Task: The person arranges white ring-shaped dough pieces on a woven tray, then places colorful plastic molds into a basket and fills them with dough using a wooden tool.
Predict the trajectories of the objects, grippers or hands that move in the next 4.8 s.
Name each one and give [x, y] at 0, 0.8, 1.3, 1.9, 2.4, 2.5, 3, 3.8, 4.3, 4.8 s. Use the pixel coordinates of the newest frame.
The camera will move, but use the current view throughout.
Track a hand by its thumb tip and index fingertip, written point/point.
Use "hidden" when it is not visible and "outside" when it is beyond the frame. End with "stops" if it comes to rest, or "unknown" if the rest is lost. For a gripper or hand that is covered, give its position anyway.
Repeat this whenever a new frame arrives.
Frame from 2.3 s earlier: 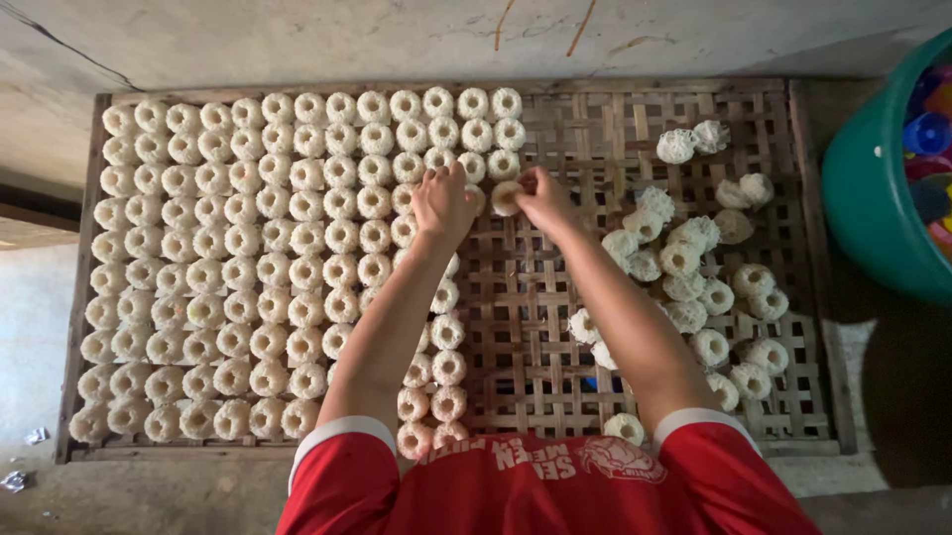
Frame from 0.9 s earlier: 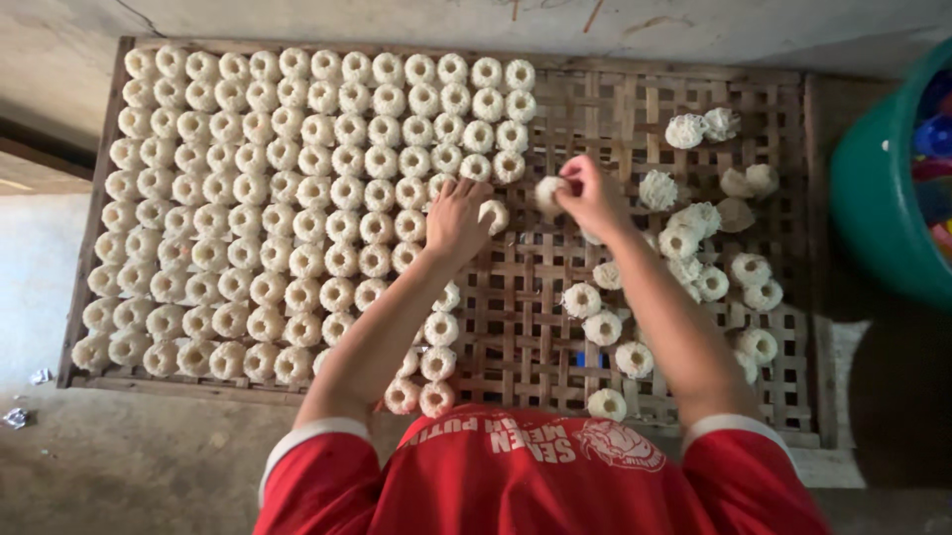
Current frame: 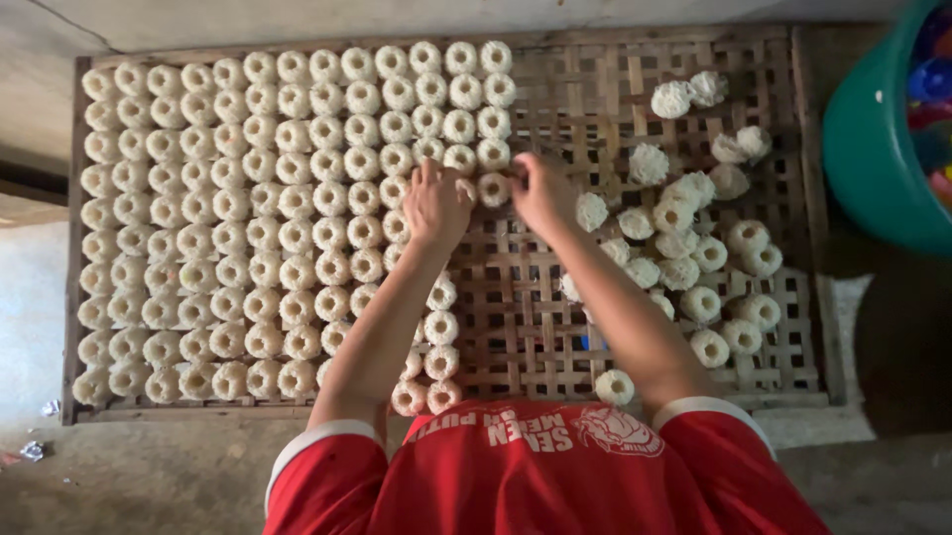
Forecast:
white dough ring: [494, 189] [437, 219] stops
white dough ring: [464, 192] [405, 226] stops
white dough ring: [589, 211] [506, 227] [453, 241] [440, 248] stops
white dough ring: hidden [476, 268] [421, 249] [407, 258] stops
white dough ring: hidden hidden [570, 270] [557, 256] [544, 244] [508, 251] [436, 259] [469, 269] stops
white dough ring: hidden hidden hidden [556, 311] [534, 314] [480, 297] [402, 266] [437, 277] stops
white dough ring: hidden hidden hidden hidden hidden hidden [575, 273] [602, 245] [518, 271] [483, 287]
white dough ring: hidden hidden hidden hidden hidden hidden hidden hidden [480, 306] [451, 296]
left hand: [460, 193]/[451, 175] [488, 257]/[465, 249] [427, 242]/[424, 217] [468, 243]/[472, 240] [539, 322]/[526, 298] [485, 296]/[474, 282] [403, 260]/[394, 248] [566, 326]/[571, 305] [481, 310]/[479, 310] [445, 299]/[441, 273]
right hand: [514, 184]/[518, 169] [511, 219]/[517, 204] [467, 232]/[475, 223] [531, 273]/[527, 261] [549, 244]/[545, 224] [512, 245]/[511, 227] [445, 244]/[447, 237] [600, 251]/[603, 230] [522, 272]/[530, 254] [489, 281]/[497, 273]

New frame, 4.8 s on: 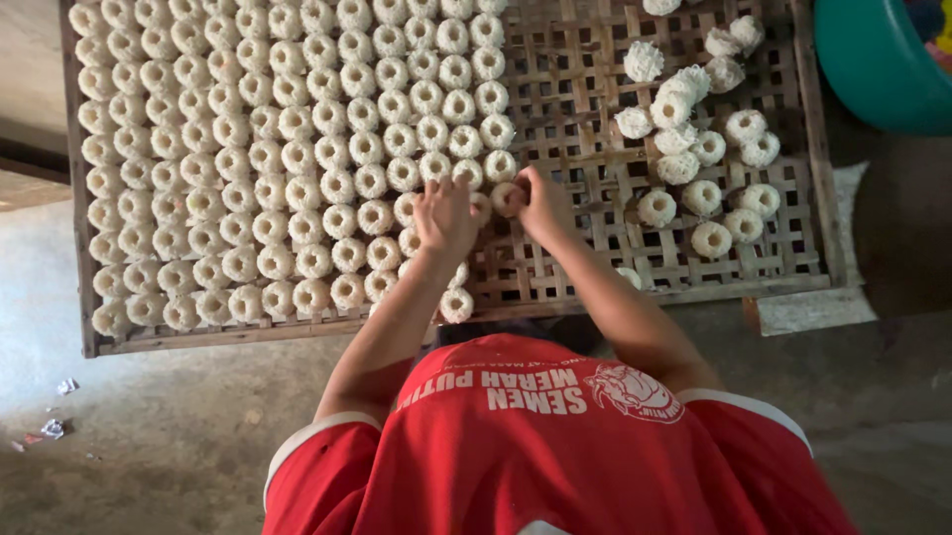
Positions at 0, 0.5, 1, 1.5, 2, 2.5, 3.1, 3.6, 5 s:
white dough ring: [656, 208] [656, 208] [655, 198] [520, 238] [513, 238] [517, 244] [508, 238] hidden [551, 211]
white dough ring: [628, 278] [632, 278] [635, 279] [486, 247] [488, 250] [492, 253] [486, 247] hidden [522, 229]
white dough ring: hidden hidden hidden hidden hidden hidden hidden [700, 80] [518, 319]
white dough ring: [634, 122] [634, 122] [634, 122] [634, 122] [634, 122] [634, 122] [634, 122] [634, 122] [495, 325]
left hand: [471, 211]/[464, 184] [520, 221]/[516, 203] [621, 284]/[608, 269] [487, 254]/[478, 237] [484, 245]/[469, 231] [495, 266]/[494, 234] [478, 249]/[467, 234] [603, 162]/[606, 136] [489, 305]/[477, 286]
right hand: [514, 192]/[521, 184] [582, 192]/[584, 175] [652, 199]/[657, 181] [521, 230]/[529, 214] [516, 230]/[522, 221] [515, 204]/[524, 195] [518, 228]/[521, 218] [657, 110]/[670, 97] [522, 283]/[529, 271]

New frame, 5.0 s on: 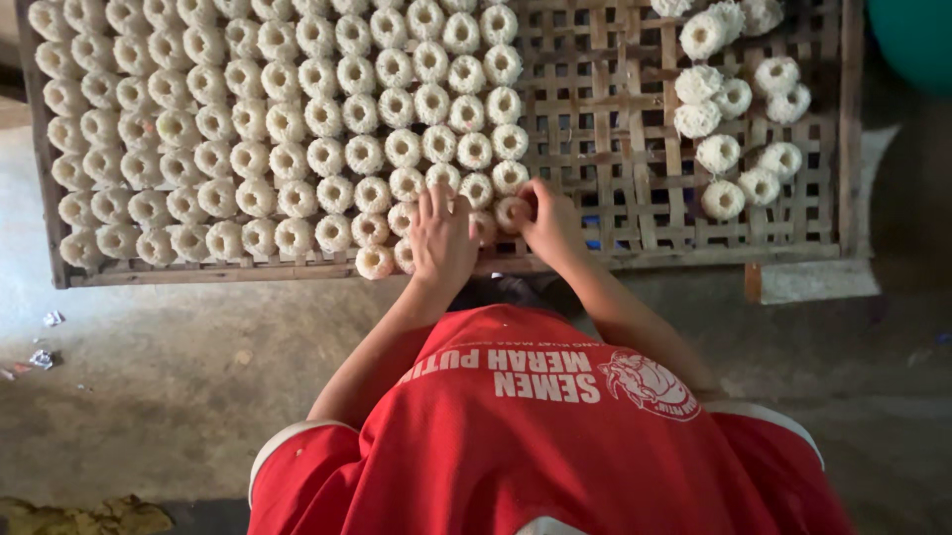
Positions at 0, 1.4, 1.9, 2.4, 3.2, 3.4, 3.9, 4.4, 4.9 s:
white dough ring: [513, 213] [595, 218] [595, 218] [595, 218] hidden hidden hidden hidden hidden
white dough ring: [480, 226] [555, 228] [555, 228] [555, 228] [555, 228] [555, 228] hidden hidden hidden
white dough ring: [717, 153] [542, 236] [557, 191] hidden hidden hidden hidden hidden hidden
left hand: [474, 225]/[464, 202] [511, 239]/[514, 218] [546, 250]/[554, 233] [491, 217]/[491, 201] [513, 220]/[514, 208] [517, 217]/[522, 199] [500, 146]/[488, 125] [504, 127]/[494, 99] [506, 146]/[501, 126]
right hand: [513, 206]/[522, 193] [542, 231]/[559, 223] [558, 181]/[568, 176] [536, 189]/[545, 174] [528, 154]/[534, 146] [527, 156]/[536, 146] [500, 83]/[515, 71] [502, 81]/[517, 67] [524, 166]/[535, 163]

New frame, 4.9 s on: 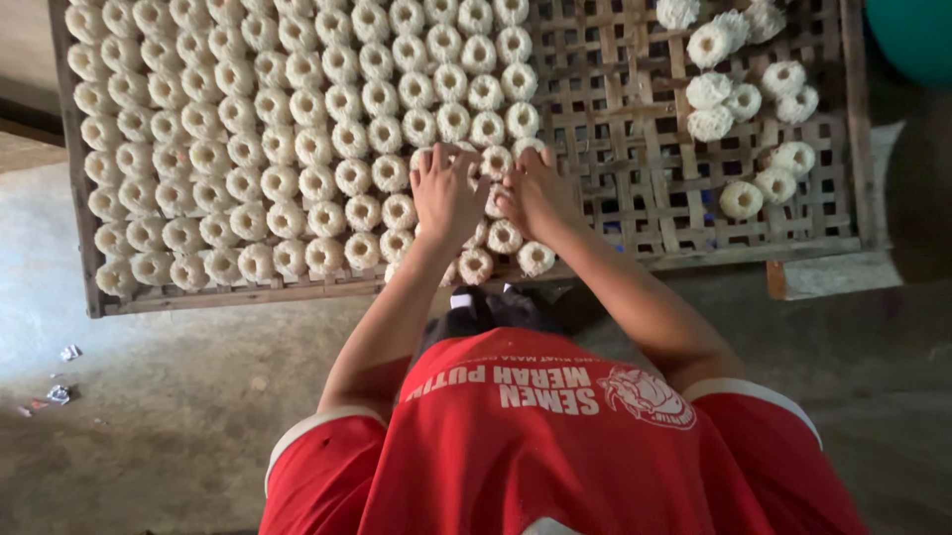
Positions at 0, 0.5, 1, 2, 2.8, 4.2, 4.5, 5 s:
white dough ring: [741, 199] [741, 199] [770, 234] [446, 308] [488, 316] [511, 307] [511, 307] hidden
left hand: [485, 181]/[478, 164] [505, 242]/[492, 233] [515, 241]/[504, 224] [459, 325]/[441, 298] [466, 335]/[456, 318] [471, 275]/[461, 258] [457, 302]/[454, 288] [474, 340]/[468, 318]
right hand: [505, 196]/[515, 192] [646, 159]/[651, 140] [762, 231]/[766, 218] [457, 281]/[457, 269] [506, 324]/[493, 308] [506, 273]/[506, 250] [517, 282]/[524, 270] [482, 288]/[476, 277]

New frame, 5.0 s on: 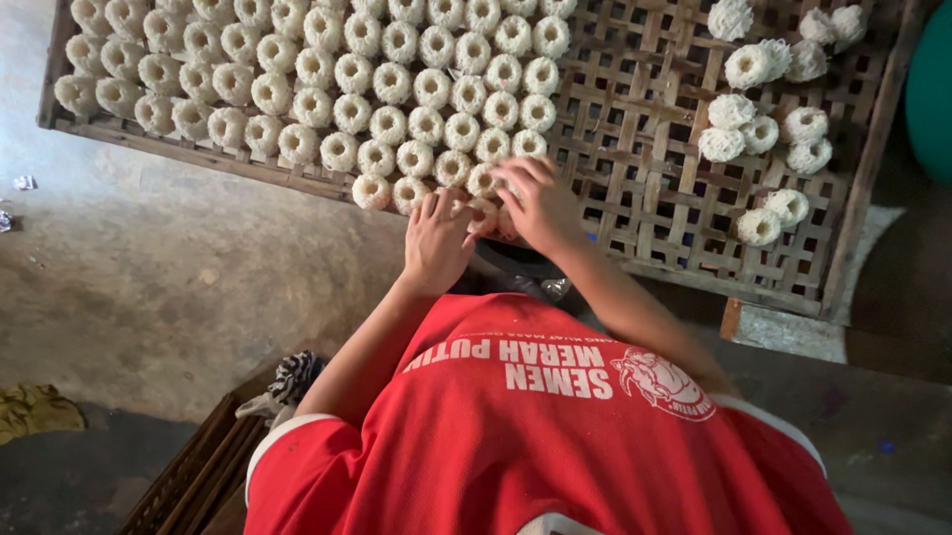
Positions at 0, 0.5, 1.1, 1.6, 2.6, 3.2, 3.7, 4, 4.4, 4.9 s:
white dough ring: [730, 18] [730, 18] [730, 18] [730, 18] [730, 18] [730, 18] [730, 18] [730, 18] [730, 18] outside
left hand: [475, 240]/[477, 216] [468, 236]/[468, 215] [471, 235]/[472, 215] [482, 218]/[481, 178] outside outside outside outside outside outside
right hand: [500, 191]/[499, 178] [492, 173]/[489, 166] [486, 184]/[490, 178] [521, 189]/[506, 166] outside outside outside outside outside outside

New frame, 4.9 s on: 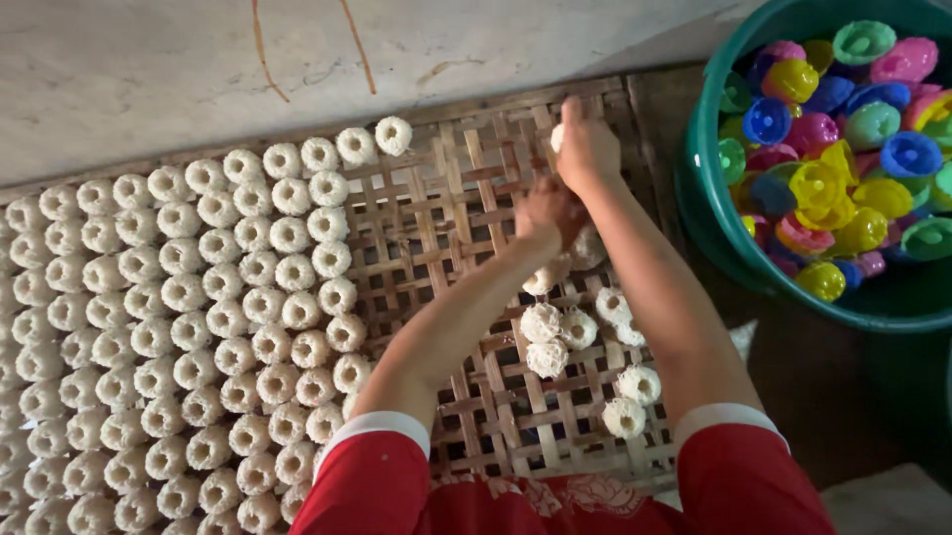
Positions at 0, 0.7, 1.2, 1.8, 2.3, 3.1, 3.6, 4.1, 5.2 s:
white dough ring: [559, 138] [501, 113] [487, 122] [466, 113] [450, 81] stops
white dough ring: [538, 184] [438, 136] [445, 128] [442, 192] stops
white dough ring: [599, 202] [599, 202] [599, 202] [599, 202] [599, 202] [515, 103] [510, 166] stops
white dough ring: [533, 272] [533, 272] [533, 272] [533, 272] [533, 272] [533, 272] [536, 299] [457, 328] [399, 216]
white dough ring: [552, 263] [552, 263] [552, 263] [552, 263] [552, 263] [552, 263] [552, 263] [527, 297] [434, 208]
left hand: [585, 212]/[580, 185] [437, 125]/[441, 104] [453, 123]/[437, 108] [401, 122]/[396, 109] [386, 115]/[384, 99] [472, 127]/[471, 115] [536, 311]/[533, 261] [455, 333]/[444, 308] [391, 216]/[366, 203]
right hand: [563, 139]/[570, 108] [510, 104]/[520, 86] [489, 118]/[504, 101] [473, 109]/[481, 100] [550, 157]/[533, 151] [515, 102]/[524, 88] [552, 253]/[560, 256] [529, 311]/[541, 296] [442, 197]/[454, 186]

